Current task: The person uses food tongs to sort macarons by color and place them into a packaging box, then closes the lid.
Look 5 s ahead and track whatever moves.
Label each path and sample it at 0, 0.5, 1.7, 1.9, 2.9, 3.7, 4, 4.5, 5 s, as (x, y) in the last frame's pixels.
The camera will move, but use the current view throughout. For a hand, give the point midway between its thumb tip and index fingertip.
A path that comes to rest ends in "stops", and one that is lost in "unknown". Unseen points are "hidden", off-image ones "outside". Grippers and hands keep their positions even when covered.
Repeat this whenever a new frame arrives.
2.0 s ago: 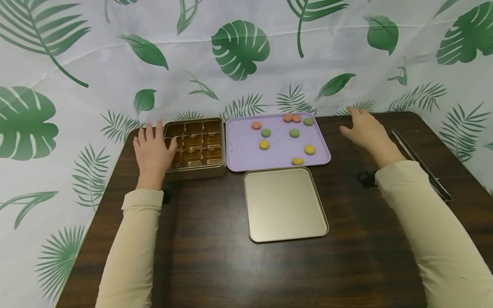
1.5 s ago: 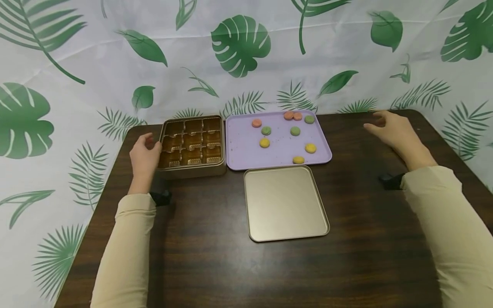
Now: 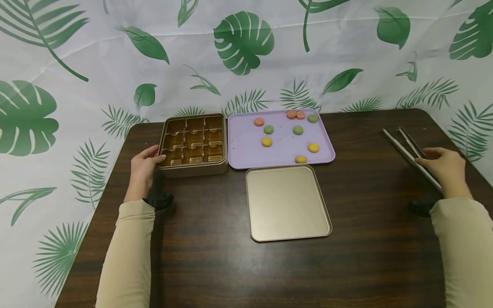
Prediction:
metal food tongs: (417, 159) (416, 157) (391, 139) (377, 139) (354, 150) (352, 154) (350, 156) (347, 151) (331, 132)
yellow macaron: (313, 147) (313, 147) (313, 147) (313, 147) (313, 147) (312, 146) (313, 146) (309, 138) (295, 119)
right hand: (425, 153) (424, 155) (396, 138) (382, 138) (361, 153) (358, 157) (355, 158) (350, 153) (336, 134)

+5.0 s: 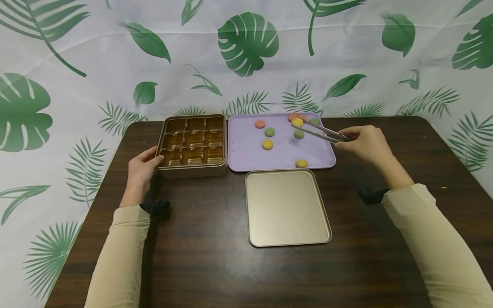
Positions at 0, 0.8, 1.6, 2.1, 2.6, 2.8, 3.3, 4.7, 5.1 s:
metal food tongs: (337, 137) (286, 123) (258, 130) (253, 131) (262, 128) (270, 129) (301, 135) (340, 162) (341, 162)
yellow macaron: (297, 122) (246, 113) (220, 121) (217, 125) hidden hidden hidden hidden hidden
right hand: (339, 139) (287, 125) (257, 131) (253, 132) (261, 129) (269, 130) (300, 139) (342, 162) (342, 163)

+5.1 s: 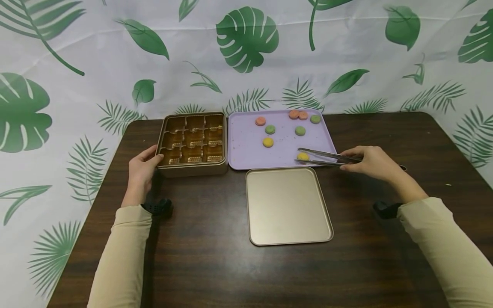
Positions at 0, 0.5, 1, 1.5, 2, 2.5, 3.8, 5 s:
metal food tongs: (343, 160) (347, 160) (344, 155) (334, 136) (305, 127) (269, 135) (259, 143) (301, 146)
yellow macaron: (303, 157) (304, 152) (303, 144) (292, 122) (264, 113) (228, 126) (216, 143) (216, 143)
right hand: (343, 160) (348, 161) (346, 155) (336, 138) (308, 129) (272, 137) (258, 143) (299, 147)

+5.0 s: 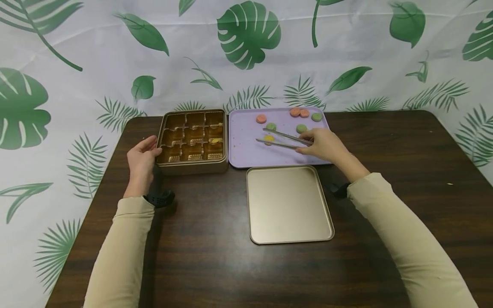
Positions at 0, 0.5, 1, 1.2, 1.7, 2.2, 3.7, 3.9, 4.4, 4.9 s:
metal food tongs: (303, 145) (309, 148) (312, 149) (312, 149) (313, 148) (304, 142) (267, 155) (267, 155) (267, 153) (282, 140)
yellow macaron: (269, 139) (269, 139) (269, 140) (269, 140) (269, 136) (257, 128) (216, 151) (217, 151) (215, 158) (215, 158)
right hand: (300, 145) (306, 150) (310, 151) (310, 152) (310, 148) (303, 141) (264, 157) (263, 157) (264, 154) (281, 141)

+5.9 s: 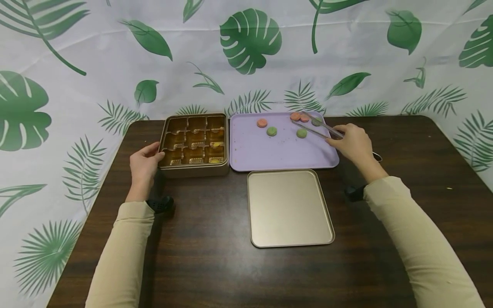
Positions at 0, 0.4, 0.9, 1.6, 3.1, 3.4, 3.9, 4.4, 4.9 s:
metal food tongs: (332, 134) (340, 137) (341, 139) (345, 140) (288, 122) (270, 124) (251, 128) (240, 132) (238, 132)
green macaron: (317, 121) (317, 121) (317, 121) (314, 122) (248, 108) (229, 111) (213, 117) (203, 121) (198, 130)
right hand: (333, 135) (340, 136) (342, 138) (347, 140) (290, 123) (270, 124) (252, 129) (240, 132) (238, 132)

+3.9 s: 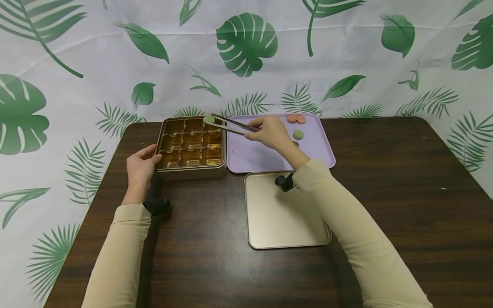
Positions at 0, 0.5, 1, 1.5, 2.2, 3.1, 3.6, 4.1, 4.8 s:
metal food tongs: (248, 130) (237, 134) (235, 134) (248, 130) (316, 139) (336, 149) (336, 150) (334, 151) (337, 147)
green macaron: (210, 119) (200, 123) (195, 132) stops
right hand: (249, 131) (237, 134) (235, 134) (248, 130) (316, 139) (335, 149) (335, 150) (333, 151) (336, 146)

